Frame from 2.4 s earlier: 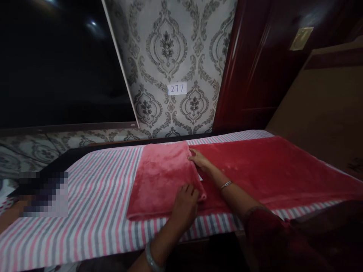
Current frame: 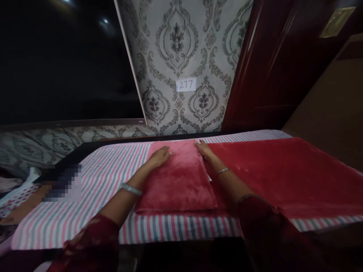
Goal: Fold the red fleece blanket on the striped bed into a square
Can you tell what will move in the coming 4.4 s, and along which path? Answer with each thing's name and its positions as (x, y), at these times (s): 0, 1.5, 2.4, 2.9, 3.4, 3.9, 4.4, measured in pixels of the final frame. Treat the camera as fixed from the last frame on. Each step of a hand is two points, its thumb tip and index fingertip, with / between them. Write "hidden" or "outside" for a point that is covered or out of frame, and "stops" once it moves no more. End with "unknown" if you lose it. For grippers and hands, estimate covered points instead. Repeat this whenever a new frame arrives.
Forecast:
red fleece blanket: (241, 174) (235, 176) (234, 174) (232, 174) (240, 174) (235, 176) (231, 175)
left hand: (171, 152)/(171, 148) (167, 152)/(164, 146) (163, 148)/(160, 141) (165, 148)/(162, 144) (160, 144)/(158, 141) (162, 175)/(160, 164) (156, 175)/(158, 164)
right hand: (193, 143)/(197, 138) (182, 149)/(184, 144) (174, 148)/(175, 141) (183, 150)/(187, 144) (184, 152)/(187, 145) (183, 170)/(187, 158) (186, 174)/(189, 160)

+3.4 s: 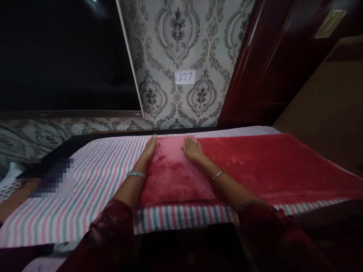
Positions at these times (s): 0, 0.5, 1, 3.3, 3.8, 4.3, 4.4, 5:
red fleece blanket: (235, 166) (232, 167) (228, 167) (158, 153) (163, 177) (182, 174) stops
left hand: (158, 137)/(156, 135) (161, 168)/(158, 158) (155, 168)/(156, 157) (89, 175)/(92, 170) (76, 197)/(74, 194) (82, 183)/(80, 176) (100, 169)/(102, 160) (136, 144)/(133, 140)
right hand: (182, 146)/(185, 138) (181, 163)/(185, 152) (185, 166)/(187, 153) (158, 118)/(159, 115) (140, 149)/(141, 144) (160, 139)/(158, 135) (159, 140)/(158, 135) (154, 141)/(153, 136)

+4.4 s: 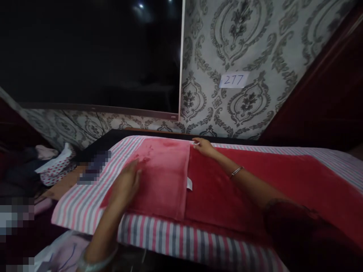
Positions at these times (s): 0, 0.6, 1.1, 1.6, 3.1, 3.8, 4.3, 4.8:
red fleece blanket: (224, 195) (216, 189) (212, 192) (215, 193) (215, 174) (238, 168) (269, 185) (270, 186)
left hand: (138, 169)/(139, 159) (169, 146)/(165, 140) (170, 146)/(166, 141) (173, 149)/(168, 141) (246, 167)/(244, 156) (310, 173)/(302, 162) (311, 152)/(300, 146) (318, 150)/(313, 147)
right hand: (193, 146)/(191, 140) (186, 146)/(185, 140) (187, 144)/(185, 144) (186, 141)/(184, 132) outside outside outside outside

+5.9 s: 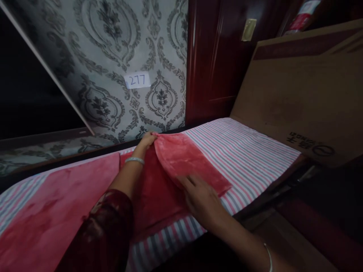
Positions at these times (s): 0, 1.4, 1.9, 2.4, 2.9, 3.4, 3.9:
red fleece blanket: (139, 193) (122, 205) (128, 200) (130, 199) stops
left hand: (160, 137)/(158, 133) (148, 161)/(141, 152) (145, 151)/(133, 144) (142, 150)/(137, 142) stops
right hand: (190, 193)/(174, 179) (196, 185)/(192, 171) (192, 147)/(192, 145) (175, 141)/(177, 138) (177, 141)/(178, 138) (152, 147)/(152, 140) (175, 142)/(178, 138)

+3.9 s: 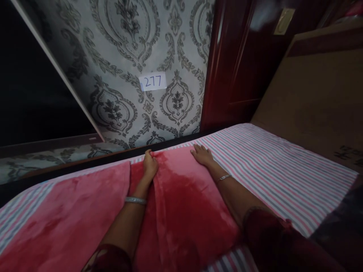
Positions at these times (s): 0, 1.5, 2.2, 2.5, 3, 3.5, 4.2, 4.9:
red fleece blanket: (142, 213) (141, 221) (136, 215) (135, 228) (136, 224) (132, 232) (137, 222) (140, 211)
left hand: (152, 158)/(150, 149) (159, 164)/(158, 155) (172, 201)/(171, 183) (177, 212)/(174, 188) (188, 243)/(183, 212) (175, 226)/(172, 199) (177, 229)/(170, 201) (161, 174)/(159, 163)
right hand: (191, 150)/(194, 145) (199, 162)/(198, 151) (225, 187)/(223, 174) (223, 201)/(216, 181) (228, 217)/(224, 195) (196, 199)/(186, 181) (185, 162)/(184, 151) (181, 155)/(181, 148)

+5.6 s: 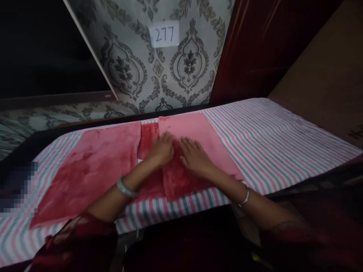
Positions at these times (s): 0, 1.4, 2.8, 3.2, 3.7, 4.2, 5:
red fleece blanket: (145, 157) (145, 163) (150, 161) (146, 164) (147, 163) (147, 169) (145, 170)
left hand: (171, 150)/(172, 138) (179, 190)/(182, 175) (173, 135)/(171, 127) (173, 158)/(177, 145) (172, 171)/(175, 157) (177, 199)/(176, 183) (168, 182)/(174, 176)
right hand: (182, 158)/(180, 143) (198, 146)/(196, 135) (205, 135)/(204, 126) (177, 176)/(175, 159) (224, 172)/(226, 159) (225, 185)/(217, 172) (196, 180)/(185, 175)

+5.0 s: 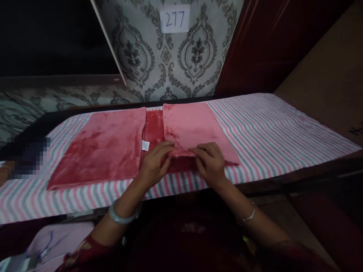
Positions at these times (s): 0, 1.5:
left hand: (169, 156)/(174, 152) (167, 106)/(164, 106)
right hand: (194, 156)/(184, 152) (177, 165)/(171, 159)

